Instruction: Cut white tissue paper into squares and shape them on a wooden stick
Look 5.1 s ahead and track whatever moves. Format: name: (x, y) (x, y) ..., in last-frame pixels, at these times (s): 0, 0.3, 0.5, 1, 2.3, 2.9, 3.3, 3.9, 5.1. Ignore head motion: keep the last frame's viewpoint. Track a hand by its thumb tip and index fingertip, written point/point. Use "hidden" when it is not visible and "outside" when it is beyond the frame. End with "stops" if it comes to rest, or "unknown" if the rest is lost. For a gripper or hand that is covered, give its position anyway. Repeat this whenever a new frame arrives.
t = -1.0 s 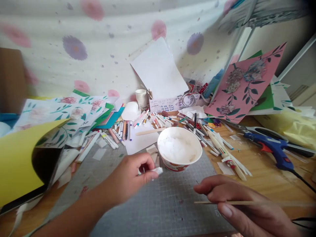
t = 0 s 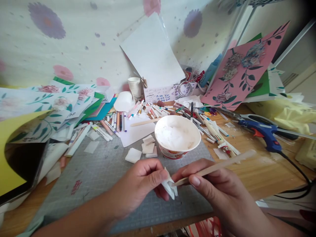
flat wooden stick: (214, 169) (215, 164) (220, 163) (211, 175) (213, 169) (213, 170) (212, 170) (214, 171) (218, 172)
layered white tissue squares: (170, 185) (178, 181) (182, 180) (176, 197) (173, 194) (174, 195) (174, 195) (173, 195) (173, 192)
folded white tissue piece: hidden (164, 182) (163, 171) (162, 165) (162, 165) (162, 165) (162, 165) (162, 165) hidden
left hand: (170, 170)/(166, 184) (167, 173)/(159, 184) (160, 168)/(156, 173) (183, 209)/(173, 191) (180, 203)/(169, 188) (181, 203)/(171, 187) (181, 204)/(171, 188) (181, 203)/(171, 188) (179, 201)/(171, 185)
right hand: (190, 179)/(182, 184) (198, 170)/(194, 174) (201, 167)/(197, 170) (191, 183)/(184, 189) (194, 176)/(191, 182) (195, 176)/(192, 184) (196, 176)/(194, 184) (194, 177)/(192, 185) (197, 179)/(193, 183)

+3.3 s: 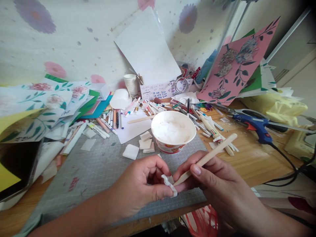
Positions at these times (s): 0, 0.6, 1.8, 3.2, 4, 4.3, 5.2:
flat wooden stick: (205, 159) (207, 161) (210, 160) (209, 160) (208, 157) (212, 151) (209, 152)
layered white tissue squares: (169, 185) (169, 185) (169, 183) (168, 181) (167, 180) (169, 176) (166, 176)
left hand: (177, 193)/(167, 180) (177, 193)/(167, 179) (175, 191)/(167, 177) (171, 181)/(168, 175) (164, 178)/(166, 170) (162, 172)/(163, 177) (167, 172)/(164, 180)
right hand: (190, 166)/(188, 173) (189, 167)/(186, 174) (191, 169)/(187, 173) (187, 169)/(180, 176) (188, 164)/(184, 170) (192, 157)/(189, 163) (187, 161)/(180, 164)

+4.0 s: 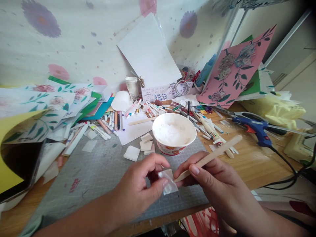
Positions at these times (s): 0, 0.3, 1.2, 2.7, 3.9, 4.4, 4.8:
flat wooden stick: (208, 159) (212, 154) (210, 154) (214, 136) (218, 152) (213, 152) (213, 152)
layered white tissue squares: (168, 182) (170, 178) (168, 178) (163, 169) (166, 166) stops
left hand: (165, 180)/(168, 172) (164, 174)/(165, 179) (168, 174)/(165, 182) (162, 162)/(159, 171) (164, 168)/(162, 170) (165, 169)/(163, 172) (165, 170)/(164, 172)
right hand: (189, 166)/(185, 172) (193, 159)/(190, 165) (188, 163)/(182, 166) (186, 147)/(180, 148) (189, 162)/(182, 165) (185, 163)/(180, 166) (185, 163)/(176, 165)

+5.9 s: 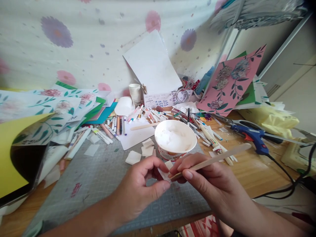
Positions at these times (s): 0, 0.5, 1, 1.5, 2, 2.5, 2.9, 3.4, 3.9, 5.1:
flat wooden stick: (210, 162) (209, 155) (203, 154) (216, 136) (223, 129) (209, 157) (217, 138) (231, 145) (222, 162) (211, 154)
layered white tissue squares: (166, 172) (166, 172) (168, 172) (169, 171) (166, 165) (163, 167) (163, 167) (163, 169) (163, 173) (168, 183)
left hand: (171, 183)/(168, 176) (163, 178)/(165, 170) (165, 179)/(173, 184) (163, 178)/(169, 185) (161, 167)/(163, 169) (162, 166)/(162, 157) (159, 164)/(159, 156) (159, 164)/(161, 169) (162, 162)/(162, 171) (167, 176)/(164, 181)
right hand: (184, 171)/(176, 174) (185, 164)/(179, 168) (182, 161)/(180, 166) (193, 141)/(190, 144) (193, 135)/(190, 137) (178, 168)/(172, 174) (184, 144)/(178, 146) (190, 151)/(185, 152) (190, 174)/(183, 178) (192, 165)/(185, 168)

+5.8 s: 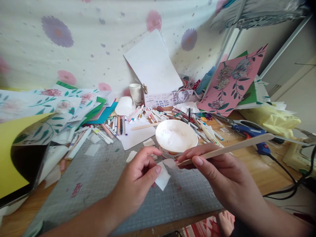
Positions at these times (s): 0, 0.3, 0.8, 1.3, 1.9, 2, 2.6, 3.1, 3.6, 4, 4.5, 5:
flat wooden stick: (225, 150) (213, 156) (215, 154) (212, 156) stops
layered white tissue squares: (162, 176) (171, 186) (170, 185) (169, 186) (169, 186) (169, 186) (170, 187) (171, 186) (169, 183) (169, 182) stops
left hand: (162, 166)/(163, 157) (173, 177)/(174, 167) (170, 175)/(167, 181) (169, 177)/(166, 181) (170, 178)/(168, 178) (171, 180)/(169, 179) (170, 179)/(168, 183) (171, 182)/(169, 181) (167, 176)/(169, 178) (170, 173)/(170, 176) (171, 173)/(169, 180) (173, 177)/(170, 177)
right hand: (192, 160)/(184, 163) (187, 165)/(179, 168) (192, 164)/(186, 168) (188, 168)/(183, 173) (187, 170)/(180, 172) (187, 169)/(180, 171) (188, 169)/(180, 171) (187, 170)/(179, 173) (186, 167)/(179, 170) stops

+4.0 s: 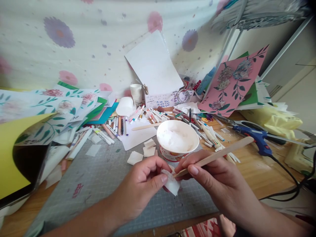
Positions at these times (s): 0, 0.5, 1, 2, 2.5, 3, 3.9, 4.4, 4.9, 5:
flat wooden stick: (214, 157) (214, 157) (214, 157) (242, 135) (215, 161) (220, 128) (225, 168) (225, 163) stops
left hand: (172, 173)/(172, 176) (173, 174)/(171, 181) (175, 178)/(172, 178) (170, 174)/(168, 169) (167, 169)/(166, 161) (168, 171)/(167, 169) (175, 179)/(174, 173) (172, 177)/(169, 175) (170, 174)/(167, 179) (171, 175)/(167, 179)
right hand: (189, 168)/(180, 170) (189, 168)/(181, 171) (188, 167)/(181, 171) (200, 141)/(194, 139) (185, 173)/(179, 177) (196, 132)/(192, 135) (189, 178)/(184, 182) (189, 173)/(184, 177) stops

